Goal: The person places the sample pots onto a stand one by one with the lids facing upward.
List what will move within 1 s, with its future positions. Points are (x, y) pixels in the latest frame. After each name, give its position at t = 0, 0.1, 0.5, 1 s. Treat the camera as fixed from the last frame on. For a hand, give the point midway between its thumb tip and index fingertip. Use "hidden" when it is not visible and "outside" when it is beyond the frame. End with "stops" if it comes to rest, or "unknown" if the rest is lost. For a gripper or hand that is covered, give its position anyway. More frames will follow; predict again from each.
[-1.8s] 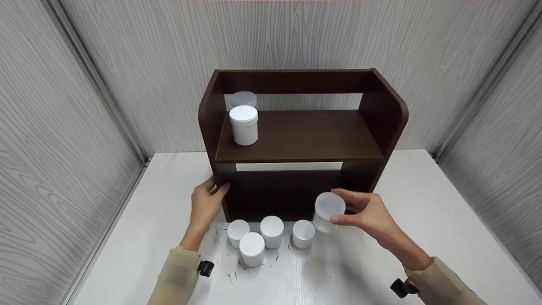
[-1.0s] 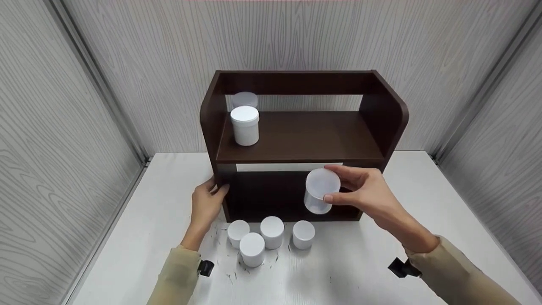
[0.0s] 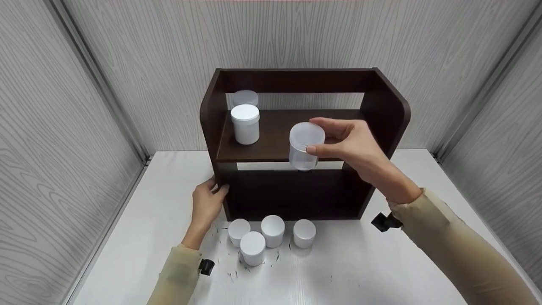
translucent plastic pot: (306, 146) (304, 141) (295, 127) (287, 114)
right hand: (303, 134) (302, 128) (293, 112) (284, 98)

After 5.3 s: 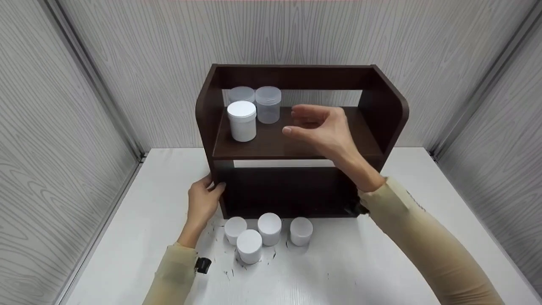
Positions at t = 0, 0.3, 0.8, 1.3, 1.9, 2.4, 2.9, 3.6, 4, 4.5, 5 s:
right hand: (286, 116) (302, 146) (320, 191) (322, 214) (315, 225) (303, 224) (298, 223) stops

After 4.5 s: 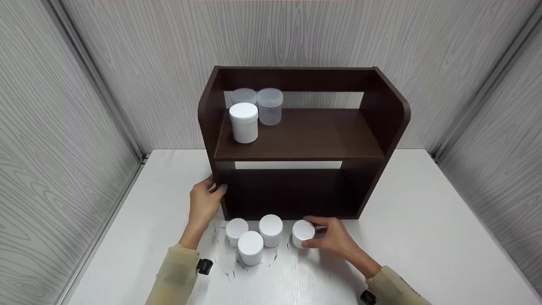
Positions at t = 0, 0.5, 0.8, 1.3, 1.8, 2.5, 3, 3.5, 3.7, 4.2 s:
short white pot: (303, 234) (303, 234) (303, 234) (303, 234) (303, 234) (305, 232) (308, 230) (311, 228) (312, 225) (314, 215)
right hand: (299, 226) (300, 226) (300, 226) (300, 226) (301, 226) (302, 224) (305, 223) (308, 220) (309, 217) (312, 206)

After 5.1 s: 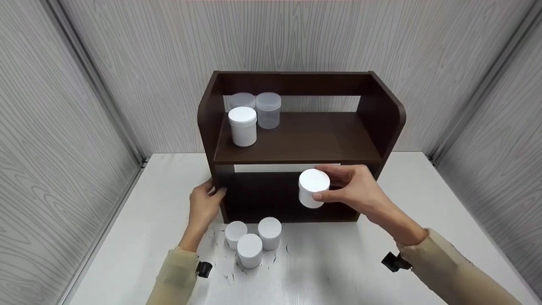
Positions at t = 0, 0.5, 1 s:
short white pot: (313, 188) (311, 172) (301, 152)
right hand: (310, 179) (309, 161) (299, 141)

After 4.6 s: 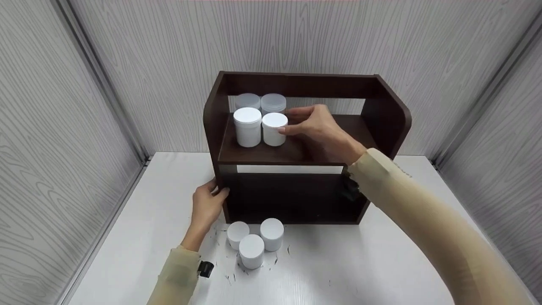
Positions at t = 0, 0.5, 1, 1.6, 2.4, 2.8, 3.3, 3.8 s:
right hand: (279, 118) (290, 131) (298, 174) (309, 216) (308, 233) (304, 232) (289, 230) (274, 225)

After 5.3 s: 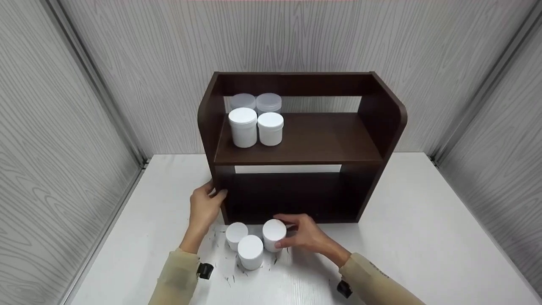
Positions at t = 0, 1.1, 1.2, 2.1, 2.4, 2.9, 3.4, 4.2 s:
tall white pot: (274, 236) (283, 239) (284, 239) (284, 240) (284, 241) (288, 238) (294, 233) (305, 212)
right hand: (271, 226) (282, 230) (282, 230) (281, 231) (282, 232) (285, 228) (292, 223) (302, 200)

